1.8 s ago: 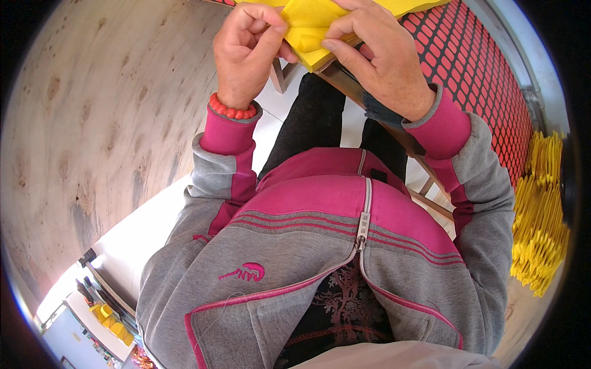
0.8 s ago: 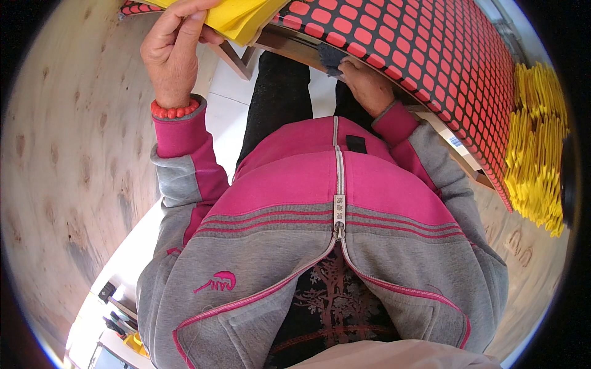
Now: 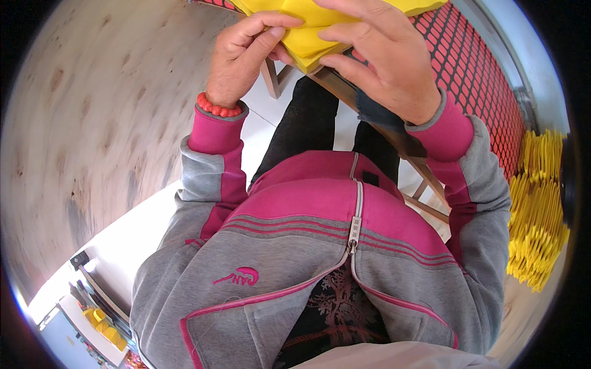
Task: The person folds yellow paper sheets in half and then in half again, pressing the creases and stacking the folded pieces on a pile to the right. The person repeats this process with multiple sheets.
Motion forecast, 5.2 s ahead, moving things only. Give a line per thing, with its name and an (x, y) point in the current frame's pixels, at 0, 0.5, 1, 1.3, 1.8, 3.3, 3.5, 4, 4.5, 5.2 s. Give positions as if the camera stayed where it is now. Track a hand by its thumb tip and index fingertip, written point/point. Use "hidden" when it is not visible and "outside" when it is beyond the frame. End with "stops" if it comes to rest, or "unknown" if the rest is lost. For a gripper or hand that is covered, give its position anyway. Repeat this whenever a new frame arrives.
bunch of yellow paper sheets: (307, 11) (310, 5) (303, 10) (303, 9) (310, 9) (310, 8) (309, 7) (310, 8) (312, 24) (327, 17)
left hand: (278, 28)/(298, 21) (281, 38)/(298, 19) (282, 42)/(296, 23) (282, 35)/(294, 20) (284, 26)/(290, 17) (270, 22)/(276, 15) (268, 20)/(274, 14) (283, 28)/(286, 16) (281, 20)/(274, 12) (278, 29)/(293, 22)
right hand: (335, 52)/(340, 37) (332, 42)/(337, 29) (330, 44)/(336, 33) (329, 39)/(338, 29) (333, 38)/(337, 14) (332, 33)/(344, 16) (329, 32)/(340, 16) (328, 31)/(340, 24) (330, 146)/(329, 139) (367, 139)/(371, 126)

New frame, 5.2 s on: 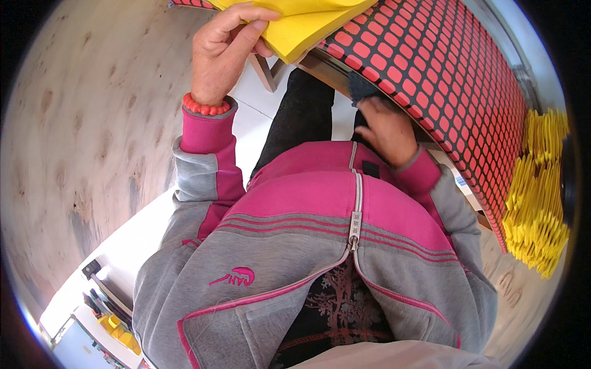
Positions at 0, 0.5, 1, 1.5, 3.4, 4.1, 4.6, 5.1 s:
bunch of yellow paper sheets: (300, 6) (298, 3) (282, 1) (280, 4) (276, 7) (276, 8) (283, 7) (277, 8)
left hand: (252, 25)/(267, 16) (249, 22)/(268, 16) (241, 26)/(260, 17) (254, 25)/(256, 19) (252, 31)/(256, 20) (252, 29)/(255, 18) (255, 25)/(258, 15) (249, 30)/(253, 16)
right hand: (360, 126)/(363, 112) (311, 52)/(297, 39) (304, 32)/(301, 26) (305, 36)/(311, 17) (299, 32)/(304, 19) (298, 32)/(303, 21) (300, 31)/(306, 19) (296, 33)/(303, 23)

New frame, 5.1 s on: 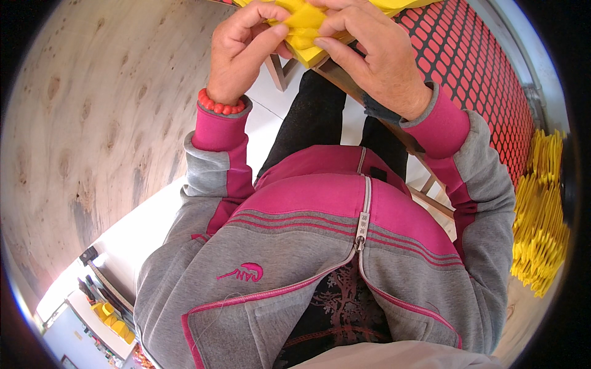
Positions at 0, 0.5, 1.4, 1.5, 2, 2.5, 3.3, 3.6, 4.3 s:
bunch of yellow paper sheets: (307, 14) (310, 16) (303, 15) (306, 13) (309, 14) (308, 16) (324, 36) (314, 38) (334, 10)
left hand: (275, 32)/(280, 17) (281, 31)/(284, 21) (276, 32)/(280, 20) (276, 30)/(280, 19) (279, 25)/(284, 18) (279, 23)/(283, 15) (290, 29)/(292, 21) (290, 22)/(292, 19) (284, 21)/(294, 19)
right hand: (324, 41)/(333, 32) (327, 46)/(338, 30) (325, 42)/(332, 30) (327, 42)/(336, 28) (328, 43)/(337, 30) (323, 41)/(332, 33) (342, 76)/(351, 63) (366, 119)/(366, 108) (366, 138)/(371, 130)

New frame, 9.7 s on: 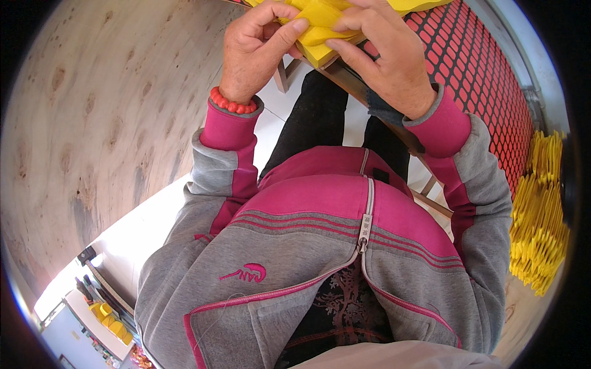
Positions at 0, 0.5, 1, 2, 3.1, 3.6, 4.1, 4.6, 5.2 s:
bunch of yellow paper sheets: (320, 13) (315, 16) (335, 24) (339, 9) (314, 11) (304, 10) outside outside outside
left hand: (291, 26)/(294, 18) (287, 28)/(289, 18) (297, 23)/(298, 17) (281, 17)/(293, 17) (287, 22)/(290, 18) (281, 28)/(286, 19) (300, 20)/(300, 9) (319, 21)/outside (317, 7)/outside
right hand: (337, 44)/(346, 29) (336, 42)/(345, 34) (363, 78)/(367, 67) (363, 105)/(363, 88) (337, 41)/(339, 30) (330, 36)/(336, 30) (348, 12)/(359, 3) (437, 47)/(443, 40) (467, 87)/(470, 79)

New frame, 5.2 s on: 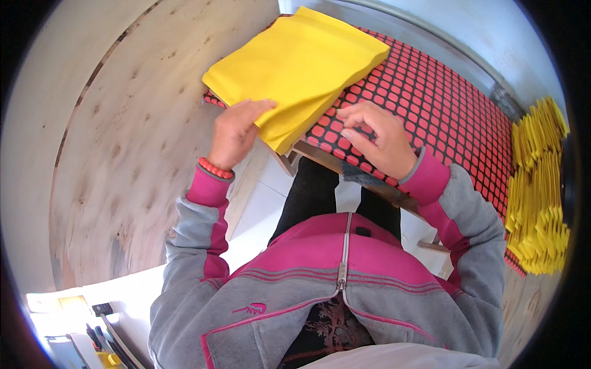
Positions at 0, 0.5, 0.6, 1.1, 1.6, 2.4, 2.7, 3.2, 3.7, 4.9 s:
bunch of yellow paper sheets: (295, 65) (318, 53) (322, 66) (426, 129) (452, 142) (434, 123) (436, 123) (435, 118) (453, 128) (443, 117)
left hand: (252, 122)/(270, 106) (268, 87)/(288, 70) (298, 102)/(324, 89) (462, 186)/(464, 184) (455, 145)/(456, 122) (330, 210)/(328, 213) (283, 246)/(278, 246) (312, 216)/(303, 216) (318, 222)/(320, 214) (313, 211)/(309, 210)
right hand: (348, 132)/(349, 124) (363, 42)/(348, 59) (368, 53)/(360, 57) (462, 118)/(453, 116) (477, 126)/(471, 123) (477, 120)/(478, 116) (481, 120)/(480, 115) (477, 114)/(477, 107) (487, 121)/(486, 116) (479, 114)/(479, 108)

